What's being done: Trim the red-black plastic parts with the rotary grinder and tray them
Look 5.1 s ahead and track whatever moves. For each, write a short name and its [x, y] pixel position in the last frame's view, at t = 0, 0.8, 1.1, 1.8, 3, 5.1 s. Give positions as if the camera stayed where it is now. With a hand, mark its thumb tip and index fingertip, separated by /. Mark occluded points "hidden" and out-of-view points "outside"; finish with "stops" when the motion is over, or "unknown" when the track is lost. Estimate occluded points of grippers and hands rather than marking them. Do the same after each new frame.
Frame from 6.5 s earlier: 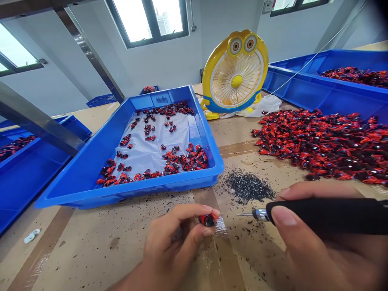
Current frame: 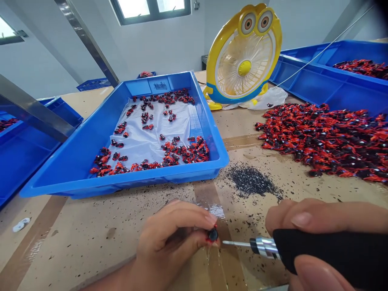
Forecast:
black rotary grinder: [333, 255] [321, 257] [318, 250] [310, 257] [311, 258] [356, 265]
left hand: [213, 227]/[215, 232] [222, 240]/[223, 229] [218, 239]/[222, 228] [217, 240]/[220, 233] [215, 237]/[219, 227] [209, 226]/[214, 223]
right hand: [282, 241]/[292, 214] [263, 240]/[276, 228] [261, 236]/[277, 222] [273, 249]/[267, 227] [278, 254]/[275, 232] [307, 246]/[313, 237]

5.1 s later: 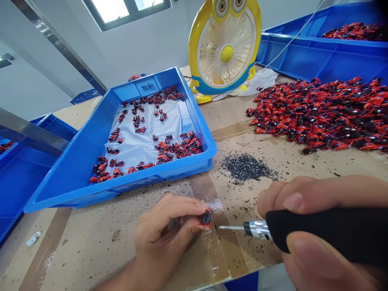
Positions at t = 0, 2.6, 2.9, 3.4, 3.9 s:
black rotary grinder: [327, 233] [301, 226] [326, 228] [327, 231] [297, 231]
small red-black plastic part: [205, 218] [211, 225] [210, 226] [211, 226] [215, 228]
left hand: [203, 216]/[206, 213] [215, 224]/[215, 219] [211, 219]/[213, 221] [210, 219]/[212, 222] [218, 223]/[218, 222]
right hand: [283, 221]/[291, 212] [254, 224]/[257, 208] [261, 223]/[263, 201] [241, 220]/[265, 201] [235, 220]/[259, 216]

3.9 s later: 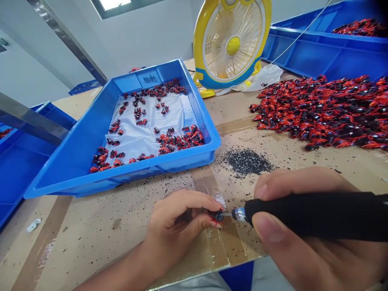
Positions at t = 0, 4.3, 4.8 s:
black rotary grinder: [304, 215] hidden [314, 223]

